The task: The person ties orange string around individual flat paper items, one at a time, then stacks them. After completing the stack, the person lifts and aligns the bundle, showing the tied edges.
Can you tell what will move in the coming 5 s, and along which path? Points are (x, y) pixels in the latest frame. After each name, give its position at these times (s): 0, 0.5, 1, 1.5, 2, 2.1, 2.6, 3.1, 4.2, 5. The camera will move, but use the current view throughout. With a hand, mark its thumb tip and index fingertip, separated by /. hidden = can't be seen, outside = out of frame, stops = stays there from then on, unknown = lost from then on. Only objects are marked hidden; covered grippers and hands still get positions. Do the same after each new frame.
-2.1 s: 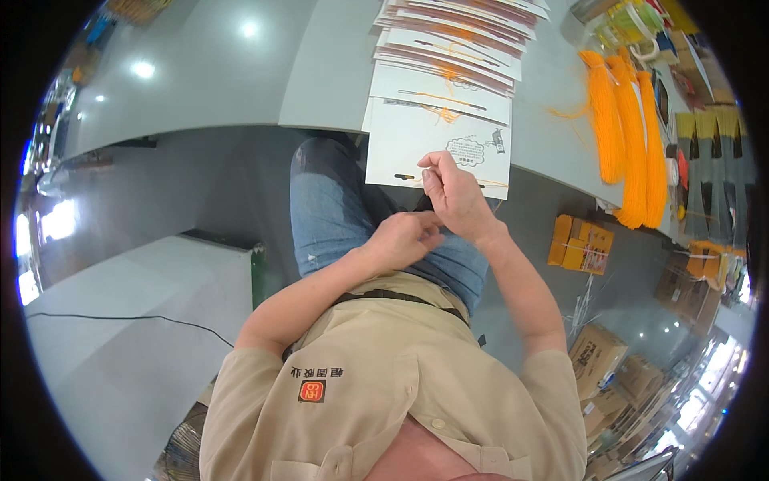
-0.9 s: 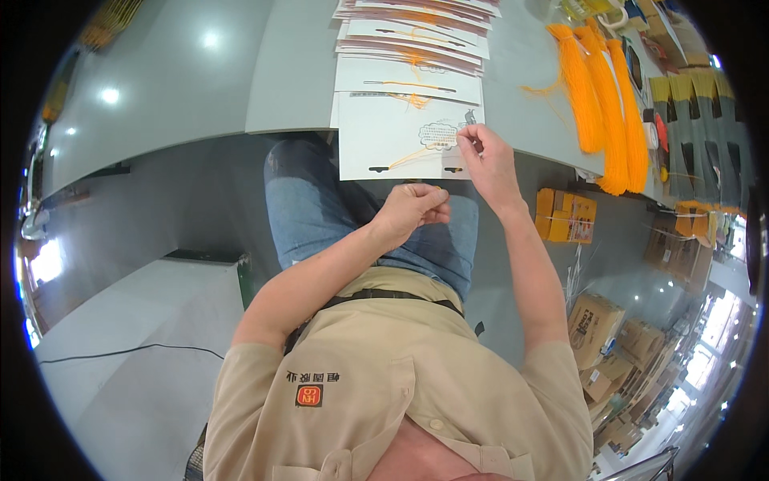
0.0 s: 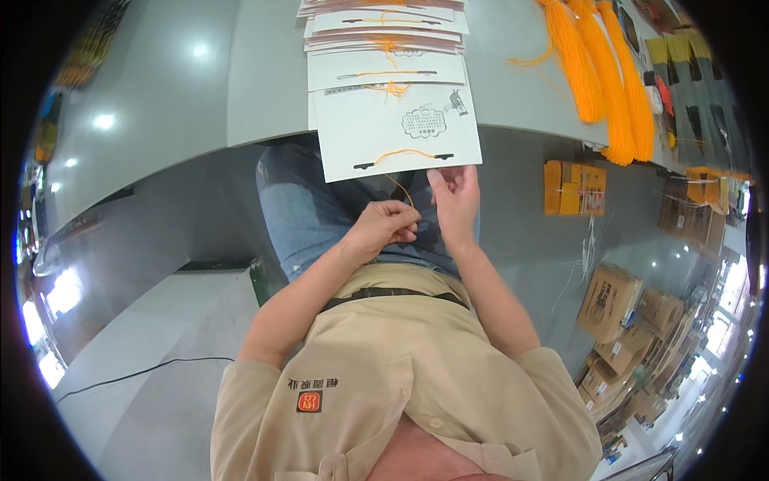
white printed paper card: (396, 130) (396, 130) (396, 130) (396, 130) (390, 90) (376, 53) (380, 46) (389, 71) stops
white printed paper card: hidden hidden hidden hidden hidden (411, 85) (411, 85) (411, 99) (393, 126) (393, 126)
orange string: (405, 152) (396, 160) (394, 159) (394, 160) (403, 97) (383, 54) (384, 46) (392, 71) stops
orange string: hidden hidden hidden hidden hidden hidden hidden hidden (462, 144) (403, 144)
left hand: (415, 213)/(416, 219) (402, 205)/(399, 214) (381, 181)/(382, 190) (361, 167)/(365, 168) (363, 104)/(359, 84) (361, 60)/(362, 48) (353, 43)/(359, 42) (365, 123)/(372, 87) (360, 169)/(370, 163) (430, 187)/(438, 196)
right hand: (429, 169)/(434, 165) (403, 186)/(407, 186) (399, 192)/(397, 195) (407, 189)/(415, 190) (403, 146)/(407, 113) (408, 149)/(411, 110) (414, 147)/(417, 110) (515, 88)/(517, 85) (365, 157)/(366, 147) (446, 133)/(447, 129)

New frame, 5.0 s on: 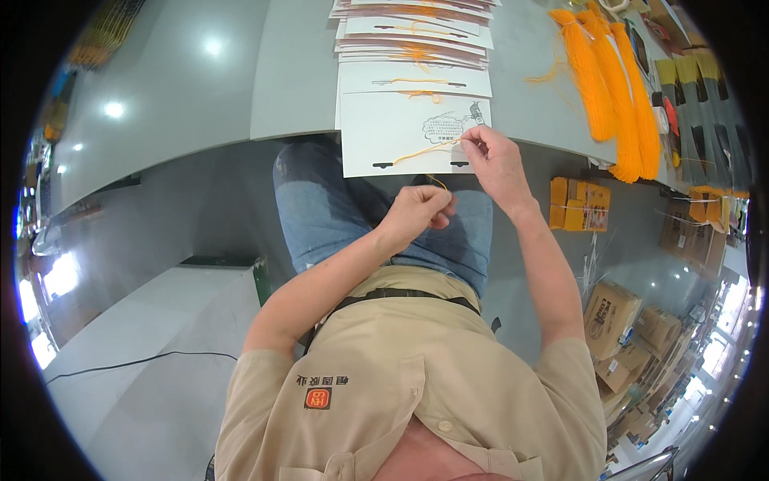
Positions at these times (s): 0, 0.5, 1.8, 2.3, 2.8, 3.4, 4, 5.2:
white printed paper card: (415, 132) (415, 132) (415, 132) (415, 132) (415, 132) (405, 72) (411, 83) (411, 83)
white printed paper card: hidden hidden hidden hidden hidden (422, 105) (426, 100) (414, 134)
orange string: (423, 152) (420, 152) (419, 164) (420, 164) (419, 163) (414, 64) (411, 80) (411, 80)
orange string: hidden hidden hidden hidden hidden hidden (544, 74) (392, 178)
left hand: (446, 195)/(453, 205) (443, 170)/(453, 164) (429, 215)/(429, 224) (419, 189)/(418, 195) (401, 173)/(404, 180) (389, 80)/(391, 66) (393, 97)/(386, 97) (289, 173)/(295, 171)
right hand: (466, 143)/(467, 140) (443, 209)/(455, 164) (423, 198)/(428, 198) (426, 196)/(424, 188) (443, 190)/(451, 191) (431, 164)/(442, 120) (529, 92)/(527, 89) (415, 190)/(418, 186)

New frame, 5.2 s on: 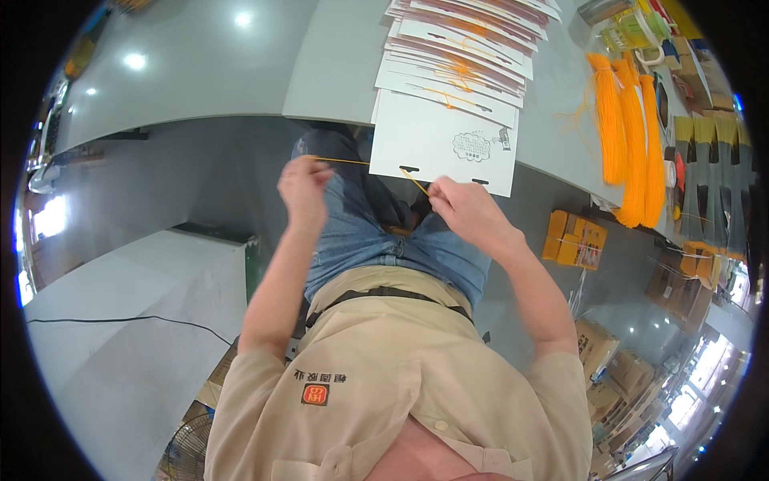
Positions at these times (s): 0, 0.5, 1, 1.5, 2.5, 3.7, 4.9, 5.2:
white printed paper card: (443, 144) (443, 144) (443, 144) (443, 144) (449, 144) (450, 97) stops
orange string: (415, 182) (448, 162) (441, 173) (440, 174) (453, 161) (450, 101) stops
orange string: hidden hidden hidden hidden hidden (576, 115) (492, 150) (427, 187)
left hand: (310, 157)/(317, 156) (459, 213)/(459, 223) (464, 214)/(466, 223) (426, 194)/(425, 203) (435, 166)/(444, 166) (421, 164)/(416, 161) (415, 174)/(423, 168) (323, 164)/(331, 169)
right hand: (434, 197)/(438, 194) (492, 162)/(496, 159) (476, 200)/(480, 193) (428, 211)/(431, 208) (453, 193)/(459, 184) (555, 133)/(558, 134) (419, 157)/(422, 152) (455, 204)/(457, 202)

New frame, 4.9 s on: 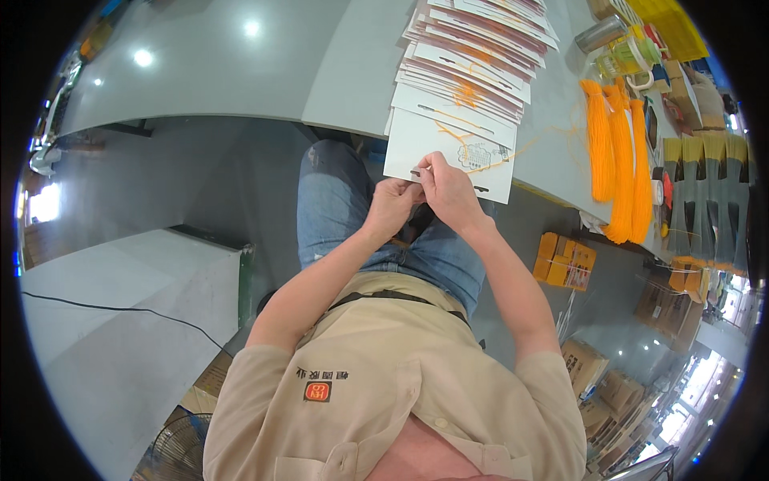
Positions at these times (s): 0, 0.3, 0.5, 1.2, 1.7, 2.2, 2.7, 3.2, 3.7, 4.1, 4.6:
white printed paper card: (451, 153) (451, 153) (451, 153) (451, 153) (451, 153) (451, 153) (459, 151) (464, 103) stops
white printed paper card: hidden hidden hidden hidden hidden hidden hidden (456, 138) (466, 134) (451, 157) (451, 157)
orange string: (493, 165) (432, 196) (450, 179) (444, 182) (448, 182) (447, 181) (461, 166) (467, 99) (468, 115) stops
orange string: hidden hidden hidden hidden hidden hidden hidden hidden (566, 123) (529, 152) (482, 170)
left hand: (418, 186)/(426, 182) (333, 172)/(340, 177) (426, 222)/(428, 228) (455, 237)/(457, 243) (440, 194)/(435, 205) (432, 196)/(434, 205) (438, 161)/(449, 158) (454, 107)/(455, 102) (439, 113)/(435, 109) (446, 246)/(448, 232) (415, 190)/(422, 190)
right hand: (424, 170)/(427, 166) (456, 215)/(458, 214) (486, 183)/(488, 182) (461, 222)/(463, 220) (440, 219)/(440, 220) (439, 214)/(445, 216) (461, 192)/(470, 175) (463, 184)/(480, 151) (545, 133)/(545, 126) (475, 153)/(476, 152) (415, 174)/(419, 168)

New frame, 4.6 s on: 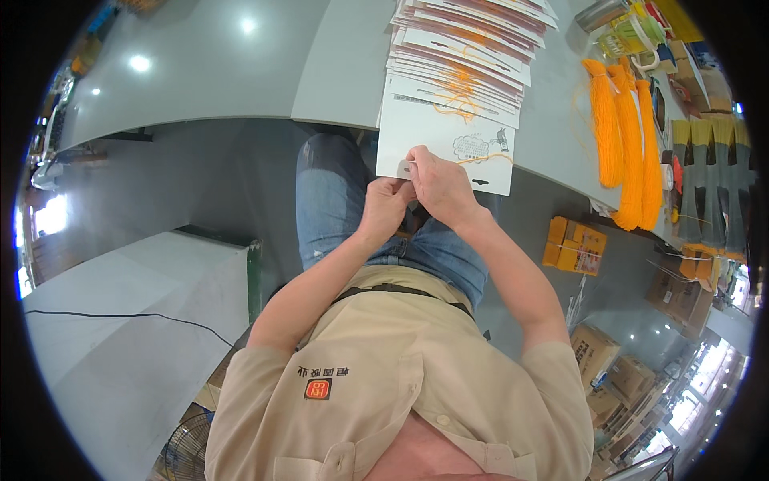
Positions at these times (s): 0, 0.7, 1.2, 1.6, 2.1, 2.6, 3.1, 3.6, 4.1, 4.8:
white printed paper card: (447, 142) (447, 142) (447, 142) (447, 142) (447, 142) (452, 140) (452, 92) (448, 105) stops
white printed paper card: hidden hidden hidden hidden hidden hidden (454, 124) (451, 130) (454, 138) (443, 149)
orange string: (483, 158) (450, 165) (442, 178) (442, 177) (445, 176) (457, 159) (461, 84) (448, 116) stops
left hand: (413, 181)/(421, 181) (466, 223)/(463, 234) (458, 228)/(457, 238) (431, 200)/(427, 211) (432, 196)/(433, 201) (438, 169)/(440, 162) (436, 84)/(438, 72) (413, 137)/(423, 120) (412, 147)/(414, 147) (411, 200)/(412, 208)
right hand: (412, 165)/(416, 158) (492, 163)/(494, 160) (460, 214)/(462, 211) (437, 212)/(440, 209) (441, 205)/(445, 202) (457, 199)/(464, 196) (471, 162)/(476, 135) (542, 463)/(532, 450) (589, 159)/(577, 164) (522, 140)/(527, 136)

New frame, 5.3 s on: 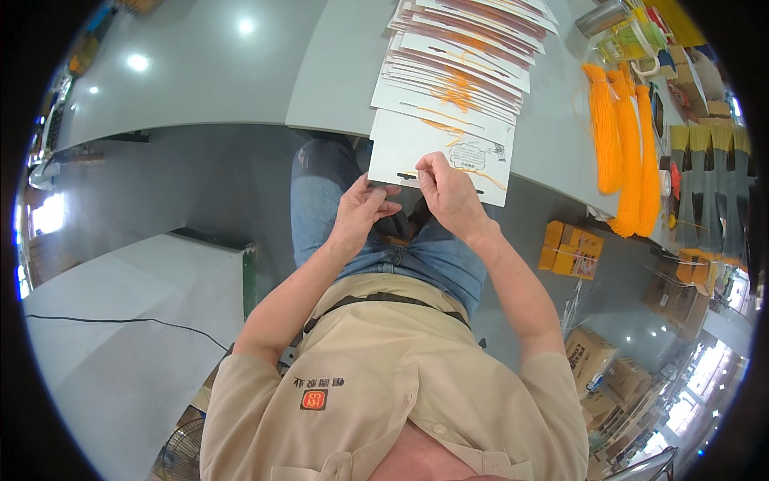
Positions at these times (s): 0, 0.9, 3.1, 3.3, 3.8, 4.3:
white printed paper card: (440, 152) (440, 152) (453, 126) (458, 85) (455, 102) (455, 102)
white printed paper card: hidden hidden hidden (446, 129) (453, 128) (450, 146)
orange string: (483, 176) (444, 172) (460, 111) (466, 81) (459, 101) (459, 101)
left hand: (383, 189)/(389, 178) (457, 224)/(458, 230) (433, 132)/(435, 115) (442, 79)/(447, 70) (390, 125)/(398, 115) (390, 174)/(406, 148)
right hand: (422, 174)/(425, 168) (484, 170)/(485, 169) (454, 179)/(467, 147) (456, 180)/(470, 145) (502, 191)/(518, 179) (569, 140)/(575, 137)

